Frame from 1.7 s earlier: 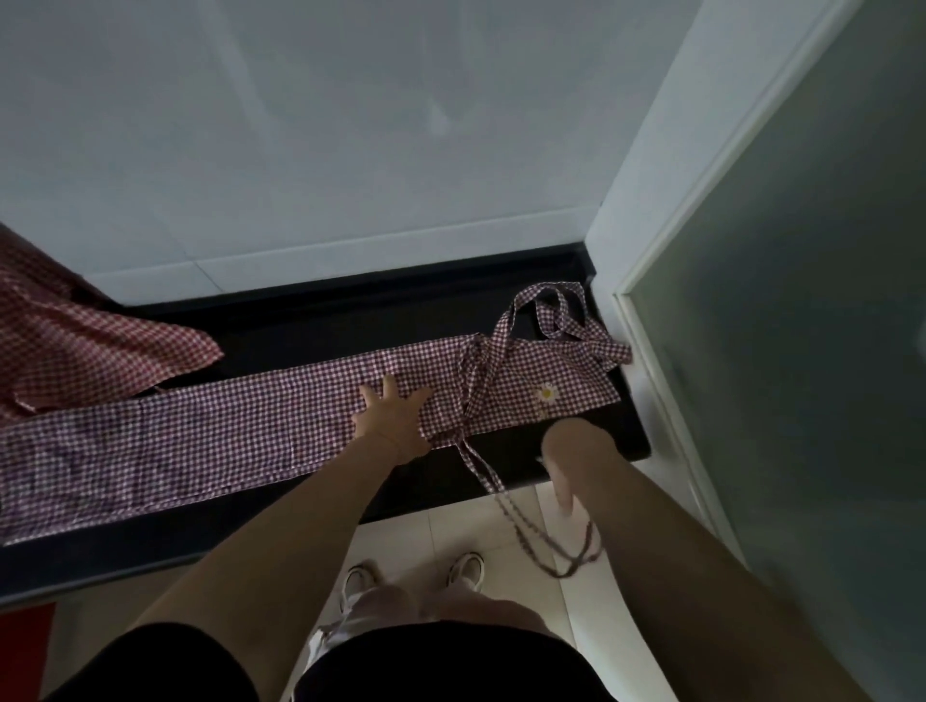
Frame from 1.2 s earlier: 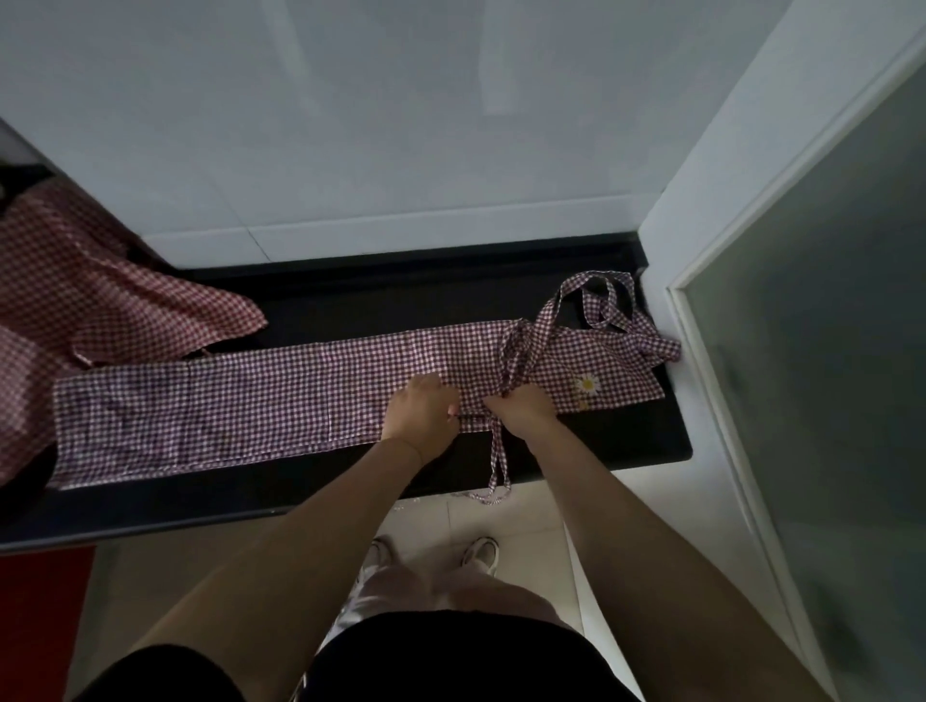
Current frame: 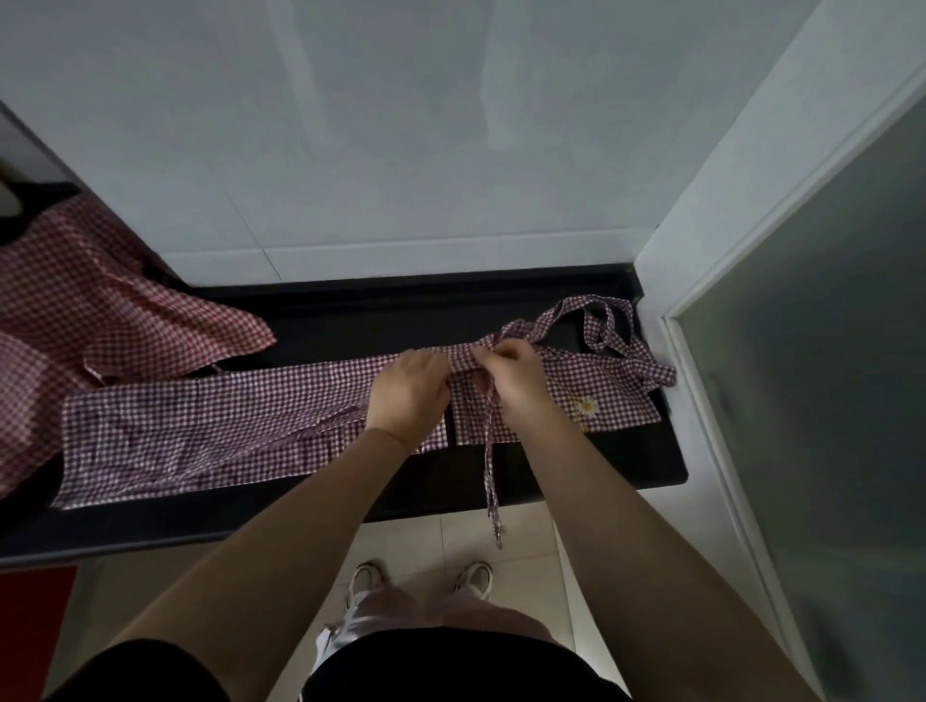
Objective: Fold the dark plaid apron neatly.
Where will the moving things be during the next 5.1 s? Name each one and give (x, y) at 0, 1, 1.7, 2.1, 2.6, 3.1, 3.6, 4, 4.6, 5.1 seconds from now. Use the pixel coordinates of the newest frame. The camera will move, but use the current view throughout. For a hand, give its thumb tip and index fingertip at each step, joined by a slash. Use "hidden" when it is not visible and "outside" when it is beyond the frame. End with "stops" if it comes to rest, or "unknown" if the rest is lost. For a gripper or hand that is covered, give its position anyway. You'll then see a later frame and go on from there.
dark plaid apron: (362, 401) (371, 410) (359, 408) (361, 405) (363, 405) (364, 402) (356, 398) (316, 409) (279, 418) (287, 412)
left hand: (436, 379)/(437, 388) (460, 423)/(447, 382) (494, 430)/(488, 373) (490, 406)/(461, 367) (487, 410)/(453, 361) (493, 413)/(493, 366) (495, 354)/(492, 354) (456, 373)/(434, 369) (361, 385)/(356, 366) (472, 395)/(458, 354)
right hand: (476, 352)/(484, 353) (462, 414)/(462, 389) (555, 372)/(555, 360) (627, 367)/(635, 351) (630, 394)/(650, 381) (589, 375)/(602, 398) (563, 360)/(562, 350) (499, 424)/(495, 395) (507, 405)/(505, 373) (466, 396)/(472, 355)

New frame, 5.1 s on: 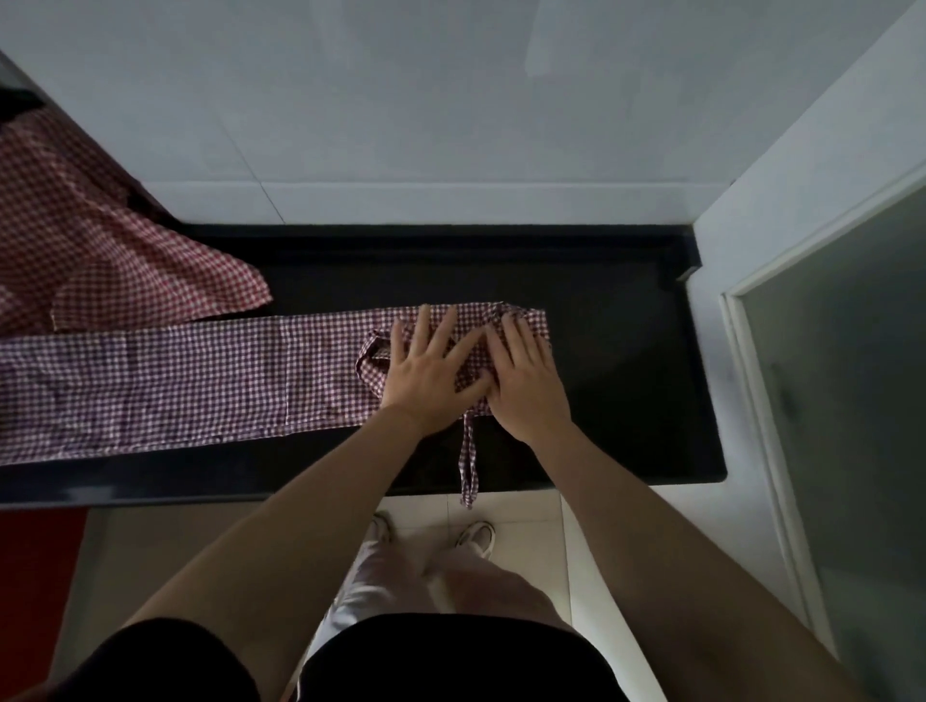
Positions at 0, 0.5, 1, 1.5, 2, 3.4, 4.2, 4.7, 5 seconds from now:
dark plaid apron: (282, 376) (322, 367) (366, 368) (380, 368) (374, 369) (362, 365) (367, 364) (296, 360) (309, 361)
left hand: (491, 372)/(477, 322) (497, 394)/(481, 330) (540, 374)/(527, 365) (554, 381)/(551, 391) (551, 412)/(541, 412) (530, 379)/(524, 336) (130, 377)/(102, 362) (124, 349)/(138, 342) (145, 333)/(175, 320)
right hand: (484, 371)/(493, 325) (522, 373)/(534, 332) (635, 383)/(633, 383) (607, 425)/(621, 406) (601, 412)/(627, 388) (544, 406)/(560, 345) (243, 389)/(236, 370) (105, 323)/(157, 341) (175, 325)/(173, 324)

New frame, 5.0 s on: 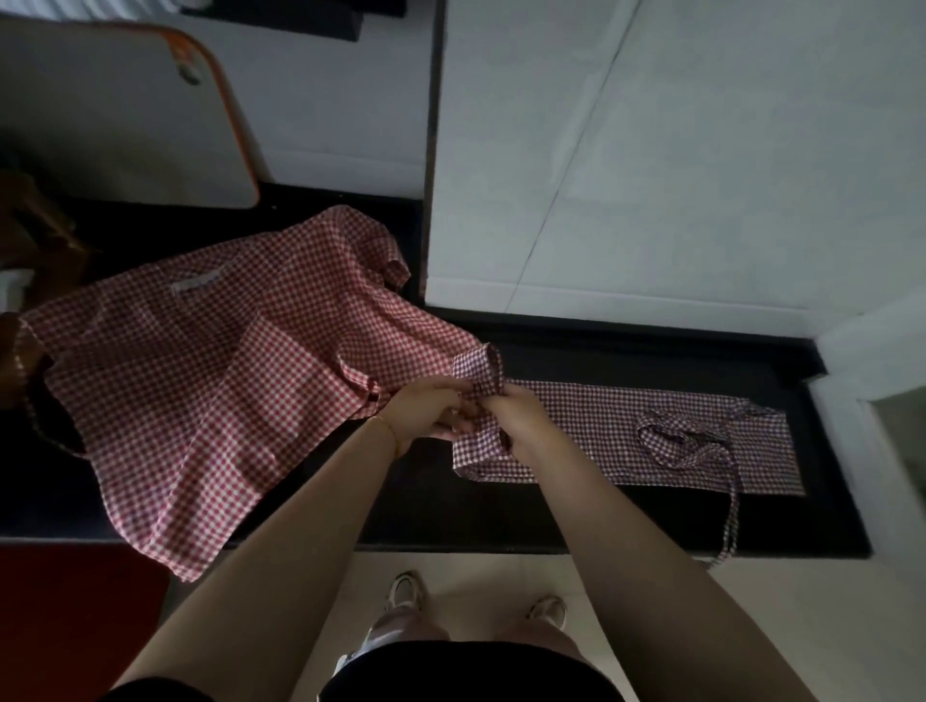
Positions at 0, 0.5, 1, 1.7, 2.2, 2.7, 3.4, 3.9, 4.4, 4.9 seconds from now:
dark plaid apron: (608, 434) (713, 422) (719, 442) (707, 447) (713, 470) (712, 502) (719, 436) (717, 462) (703, 459) (717, 461)
left hand: (459, 399)/(474, 389) (657, 360)/(649, 349) (734, 432)/(713, 394) (729, 449)/(705, 408) (680, 443)/(671, 398) (655, 478)/(643, 454) (663, 455)/(685, 415) (729, 486)/(714, 427) (735, 493)/(722, 424) (731, 508)/(717, 416)
right hand: (478, 394)/(469, 392) (788, 386)/(771, 399) (808, 426)/(792, 440) (788, 455)/(799, 455) (778, 460)/(772, 409) (775, 490)/(756, 467) (804, 453)/(796, 445) (737, 471)/(738, 442) (770, 454)/(803, 461) (776, 448)/(766, 436)

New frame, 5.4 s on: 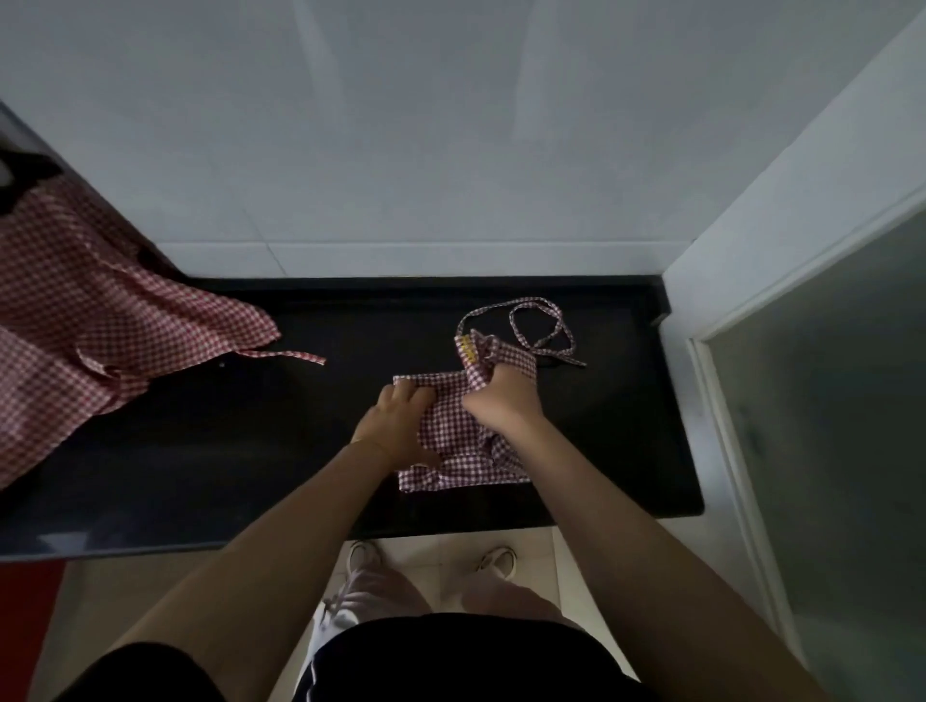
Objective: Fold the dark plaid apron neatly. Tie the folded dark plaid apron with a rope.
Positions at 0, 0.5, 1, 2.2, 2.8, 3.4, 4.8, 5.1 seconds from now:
dark plaid apron: (463, 424) (459, 418) (455, 421) (450, 417) (450, 415) (438, 416) (423, 410) (438, 381)
left hand: (440, 463)/(432, 395) (411, 463)/(404, 380) (405, 397)/(395, 398) (449, 460)/(447, 386) (459, 458)/(458, 395) (441, 466)/(426, 387) (423, 414)/(413, 417) (431, 376)/(424, 369)
right hand: (469, 394)/(479, 381) (420, 417)/(433, 400) (401, 458)/(429, 410) (457, 444)/(502, 370) (477, 400)/(489, 384) (479, 433)/(489, 418) (408, 468)/(411, 449) (441, 390)/(469, 371)

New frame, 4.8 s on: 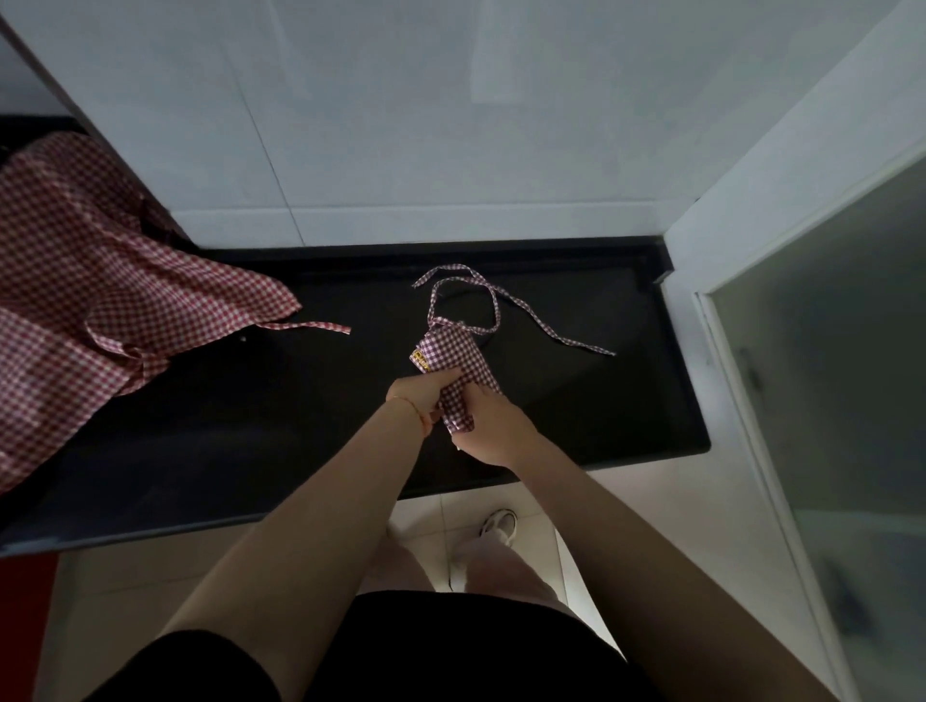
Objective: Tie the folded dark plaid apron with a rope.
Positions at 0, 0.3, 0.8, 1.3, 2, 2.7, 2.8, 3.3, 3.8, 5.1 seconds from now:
dark plaid apron: (459, 371) (482, 339) (439, 216) (397, 133) (340, 93) (332, 110) (331, 116) (326, 150) (454, 87) (360, 234)
left hand: (461, 374)/(446, 379) (477, 334)/(464, 329) (451, 161)/(437, 162) (425, 112)/(420, 88) (352, 61)/(354, 46) (332, 28)/(326, 40) (327, 32)/(319, 50) (368, 115)/(347, 108) (409, 79)/outside (380, 218)/(389, 194)
right hand: (450, 427)/(450, 408) (488, 347)/(510, 328) (516, 210)/(532, 233) (436, 130)/(459, 86) (516, 76)/(486, 84) (487, 83)/(484, 78) (497, 59)/(493, 59) (382, 122)/(391, 153) (488, 70)/(488, 86) (430, 114)/(442, 155)

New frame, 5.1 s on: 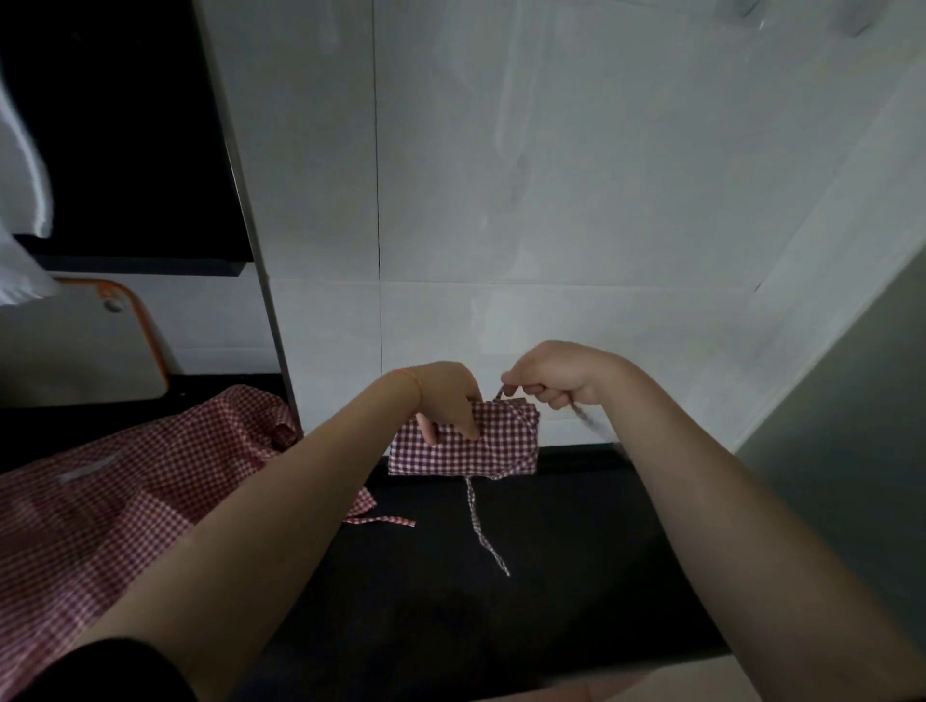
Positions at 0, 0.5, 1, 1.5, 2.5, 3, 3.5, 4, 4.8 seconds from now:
dark plaid apron: (463, 441) (451, 391) (476, 389) (493, 389) (500, 543) (505, 543) (503, 547) (495, 542) (501, 524)
left hand: (479, 432)/(478, 419) (452, 376)/(442, 372) (480, 348)/(477, 370) (480, 344)/(499, 370) (484, 535)/(485, 538) (476, 521)/(476, 519) (487, 525)/(492, 524) (467, 534)/(475, 533) (486, 495)/(497, 498)
right hand: (504, 380)/(509, 398) (518, 383)/(514, 402) (511, 395)/(507, 404) (495, 399)/(483, 403) (503, 517)/(504, 536) (502, 512)/(497, 525) (494, 533)/(491, 533) (482, 542)/(474, 535) (504, 499)/(501, 502)

